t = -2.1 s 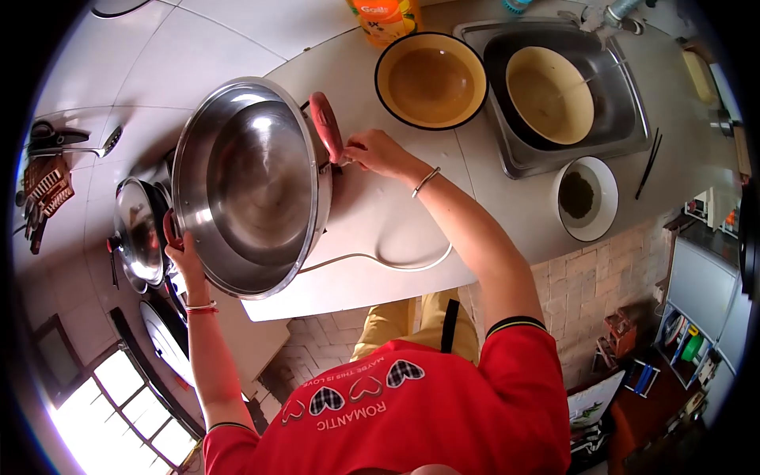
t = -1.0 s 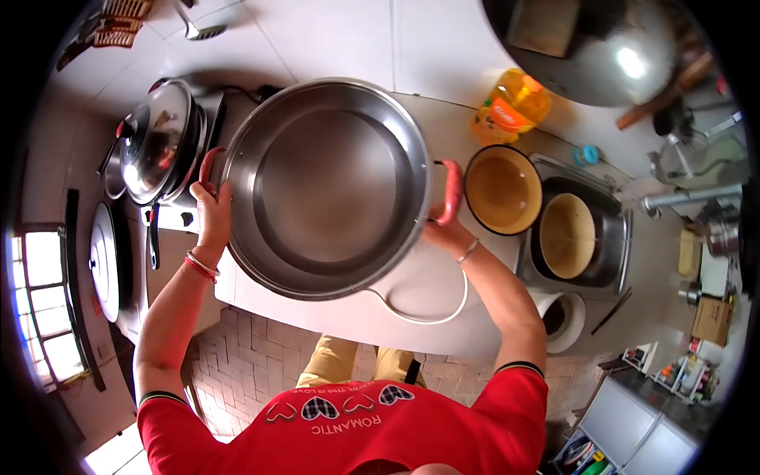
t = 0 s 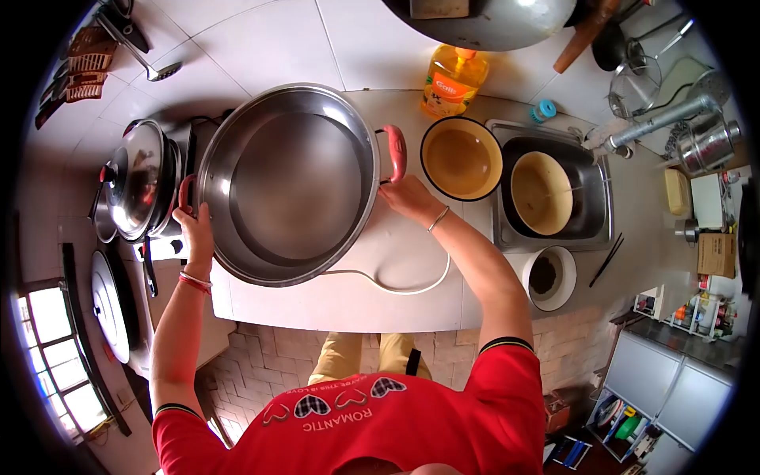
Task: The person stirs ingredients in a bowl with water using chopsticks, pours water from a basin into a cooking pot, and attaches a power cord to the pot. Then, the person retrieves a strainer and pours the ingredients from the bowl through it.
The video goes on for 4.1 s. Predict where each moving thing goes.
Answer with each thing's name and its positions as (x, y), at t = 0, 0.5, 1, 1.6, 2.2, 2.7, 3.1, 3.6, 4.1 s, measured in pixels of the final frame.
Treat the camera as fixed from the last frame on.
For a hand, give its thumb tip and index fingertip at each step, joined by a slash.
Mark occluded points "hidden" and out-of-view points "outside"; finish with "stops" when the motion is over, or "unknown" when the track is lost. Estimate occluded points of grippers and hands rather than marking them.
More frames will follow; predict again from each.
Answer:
white ceramic bowl: (550, 278) (550, 278) (550, 278) (550, 278) (549, 277) (537, 265) (547, 275) (515, 289) (388, 310)
white power cord: (406, 292) (397, 291) (399, 303) (438, 306) (378, 232) stops
green mung beans: (543, 275) (543, 275) (543, 275) (543, 275) (543, 276) (519, 270) (529, 281) (496, 294) (368, 329)
left hand: (203, 202)/(189, 202) (197, 205)/(184, 187) (197, 194)/(188, 197) (294, 302)/(295, 309) (364, 283)/(361, 275) (539, 295)/(530, 279) (556, 312)/(555, 279) (514, 342)/(515, 306) (360, 386)/(365, 350)
right hand: (380, 192)/(383, 192) (372, 190)/(367, 191) (415, 319)/(417, 311) (506, 355)/(501, 349) (572, 300)/(577, 290) (540, 278)/(537, 270) (550, 291)/(548, 273) (525, 326)/(517, 303) (357, 381)/(349, 371)

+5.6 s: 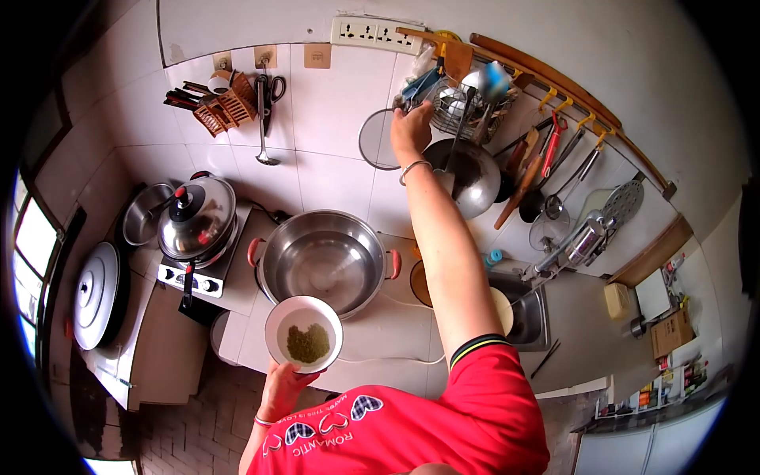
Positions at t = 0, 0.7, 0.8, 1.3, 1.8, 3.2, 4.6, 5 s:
white ceramic bowl: (303, 334) (300, 344) (299, 345) (322, 355) (407, 422) hidden hidden hidden
wire mesh strainer: (384, 139) (357, 134) (360, 173) (447, 389) outside hidden hidden hidden
green mung beans: (308, 343) (305, 352) (305, 353) (324, 362) (403, 426) hidden hidden hidden
left hand: (296, 366)/(295, 342) (297, 376)/(296, 352) (296, 375)/(298, 353) (305, 380)/(318, 365) (380, 432)/(396, 423) unknown
right hand: (400, 109)/(423, 103) (386, 94)/(388, 101) (380, 125)/(384, 130) (488, 381)/(493, 370) outside unknown

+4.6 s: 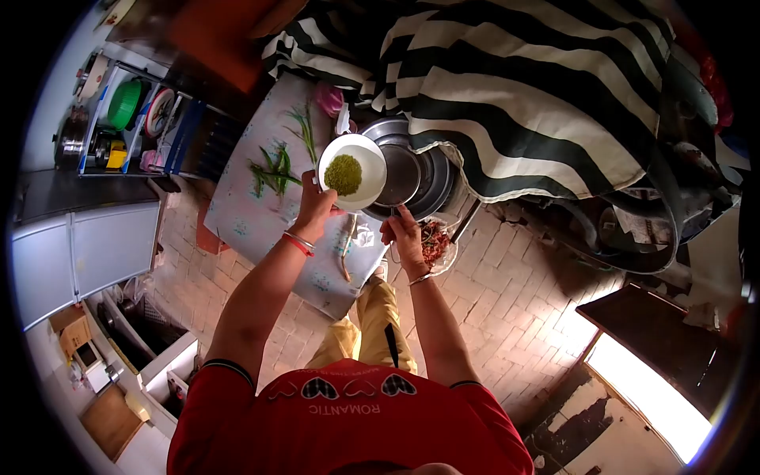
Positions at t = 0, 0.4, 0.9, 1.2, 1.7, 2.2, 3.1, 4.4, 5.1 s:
white ceramic bowl: (351, 172) (357, 167) (368, 155) (384, 159) (370, 154) (327, 169) (333, 190) outside outside
wire mesh strainer: (398, 176) (396, 173) (398, 166) (403, 173) (401, 169) (402, 171) (414, 178) outside outside
green mung beans: (343, 175) (357, 168) (380, 158) (399, 171) (395, 170) (397, 172) (411, 177) outside outside
left hand: (335, 193)/(325, 175) (347, 187)/(328, 168) (367, 175)/(343, 144) (377, 188)/(361, 150) (376, 183)/(341, 154) (322, 190)/(330, 182) (328, 214)/(315, 200) outside outside
right hand: (392, 218)/(394, 198) (390, 215)/(392, 196) (390, 206)/(392, 189) (392, 206)/(394, 189) (394, 209)/(394, 191) (406, 214)/(405, 197) (426, 225)/(424, 205) outside outside

